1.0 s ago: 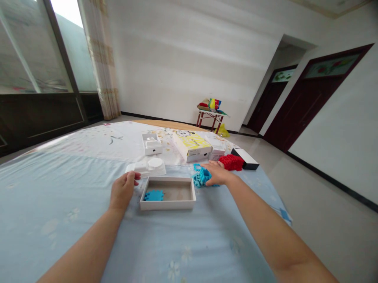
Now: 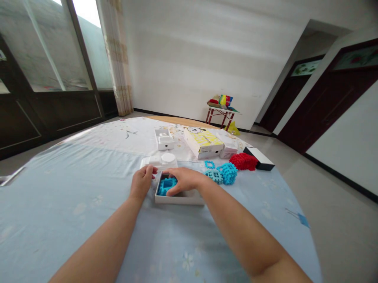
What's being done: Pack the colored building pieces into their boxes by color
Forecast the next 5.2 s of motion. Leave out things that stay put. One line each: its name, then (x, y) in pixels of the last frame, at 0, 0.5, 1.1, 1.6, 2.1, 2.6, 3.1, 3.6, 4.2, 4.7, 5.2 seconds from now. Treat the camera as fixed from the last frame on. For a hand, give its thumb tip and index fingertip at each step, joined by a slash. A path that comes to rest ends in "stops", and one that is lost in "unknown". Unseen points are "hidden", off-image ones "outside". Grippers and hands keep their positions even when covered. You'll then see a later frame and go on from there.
pale blue window tile stack: (213, 177) (213, 177) (213, 175) (210, 177) (211, 175) (183, 184) (182, 188) stops
blue window tile stack: (229, 170) (229, 170) (229, 170) (229, 170) (229, 170) (229, 170) (229, 170) (229, 170) (237, 168) (236, 163) (187, 183)
left hand: (153, 166)/(157, 171) (158, 168)/(160, 174) stops
right hand: (168, 197)/(161, 174) (176, 186)/(168, 178) (219, 177)/(216, 163) (219, 182)/(209, 169) (218, 181)/(211, 164) (187, 196)/(176, 175) (185, 194)/(178, 180) (231, 163)/(237, 154) (229, 170)/(235, 163) (229, 168)/(233, 155) (188, 193)/(179, 175)

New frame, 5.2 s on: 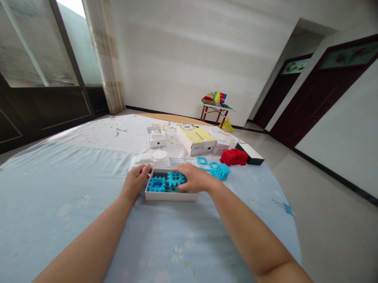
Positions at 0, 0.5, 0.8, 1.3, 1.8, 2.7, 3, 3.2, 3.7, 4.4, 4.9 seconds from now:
blue window tile stack: (176, 179) (177, 183) (185, 181) (186, 185) (186, 184) (187, 192) (187, 192) (187, 192) (187, 192) (187, 189) (185, 189)
left hand: (151, 166)/(153, 174) (153, 168)/(155, 175) (158, 169)/(160, 172) (158, 170)/(159, 172) (158, 171)/(160, 174) (161, 178)/(163, 173) stops
right hand: (179, 189)/(170, 172) (183, 190)/(172, 176) (191, 189)/(177, 175) (192, 194)/(178, 178) (184, 189)/(175, 175) (171, 196)/(163, 173) (167, 192)/(164, 181) (166, 191)/(162, 180) (170, 197)/(161, 178) (182, 188)/(177, 180) (177, 191)/(171, 179)

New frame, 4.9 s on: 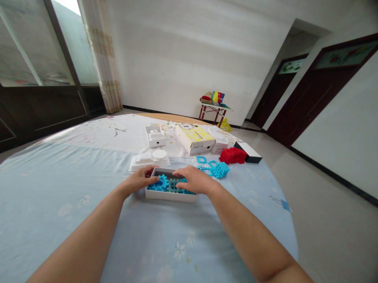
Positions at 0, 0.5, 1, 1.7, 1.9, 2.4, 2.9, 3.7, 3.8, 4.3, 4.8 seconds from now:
stack of solid blue tiles: (221, 168) (221, 168) (221, 168) (222, 167) (222, 167) (222, 167) (219, 161) (190, 183) stops
left hand: (161, 179)/(164, 170) (159, 173)/(163, 169) (151, 164)/(152, 167) (151, 166)/(152, 170) stops
right hand: (177, 189)/(171, 178) (165, 188)/(162, 184) (218, 162)/(220, 156) (219, 171)/(223, 160) (218, 173)/(223, 160) (218, 173)/(222, 160) (216, 168)/(217, 153) (194, 187)/(187, 175) (193, 189)/(186, 178) (216, 168)/(216, 158) (218, 176)/(218, 165)

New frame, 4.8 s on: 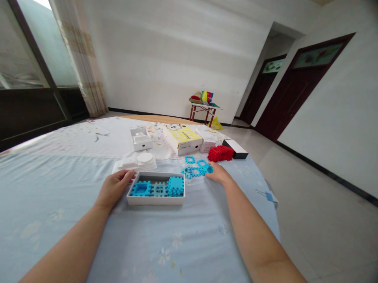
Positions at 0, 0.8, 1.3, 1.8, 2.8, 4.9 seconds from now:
stack of blue square frames: (207, 169) (160, 182) (161, 188) stops
blue window tile: hidden (202, 173) (202, 173) (202, 173) (203, 169) (143, 186)
right hand: (207, 175)/(206, 164) (160, 196)/(154, 172) (158, 198)/(155, 177) (156, 196)/(151, 181) (203, 172)/(204, 163) (199, 177)/(192, 167)

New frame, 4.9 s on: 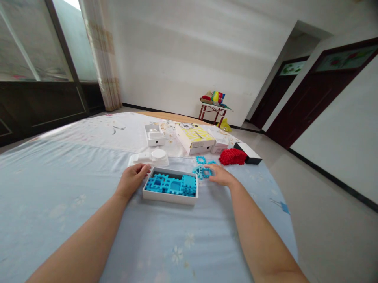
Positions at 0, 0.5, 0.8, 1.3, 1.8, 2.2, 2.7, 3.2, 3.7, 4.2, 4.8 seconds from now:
blue square frame: (206, 172) (212, 173) (198, 168) (189, 180) (188, 181) (188, 181) (188, 181) hidden hidden hidden hidden
small blue open tile: hidden hidden hidden hidden (187, 169) (187, 169) (184, 168) (187, 178) (188, 182) (188, 182) hidden
blue square frame: (212, 163) (212, 163) (212, 163) (212, 163) (212, 163) (212, 163) (212, 163) (212, 163) (213, 164) (212, 161) (156, 182)
right hand: (210, 178)/(203, 167) (213, 178)/(211, 167) (201, 177)/(198, 162) (192, 187)/(188, 177) (212, 163)/(210, 159) (191, 168)/(188, 162) (187, 173)/(181, 165) (187, 191)/(185, 169) (210, 166)/(214, 160) (209, 165)/(212, 158) (163, 180)/(162, 170)

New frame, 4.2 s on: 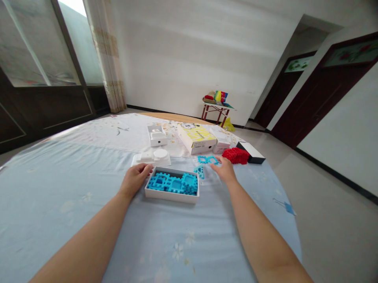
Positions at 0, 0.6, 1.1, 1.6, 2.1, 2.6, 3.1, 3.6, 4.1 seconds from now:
blue square frame: (213, 160) (158, 180) stops
blue square frame: (203, 160) (203, 160) (203, 160) (203, 158) (181, 178) (174, 183) stops
right hand: (211, 165)/(213, 157) (164, 179)/(163, 169) (174, 168)/(173, 162) (200, 161)/(204, 157) (184, 184)/(182, 169) (174, 194)/(172, 186) (198, 168)/(195, 162) (200, 175)/(204, 169) (209, 183)/(208, 176)

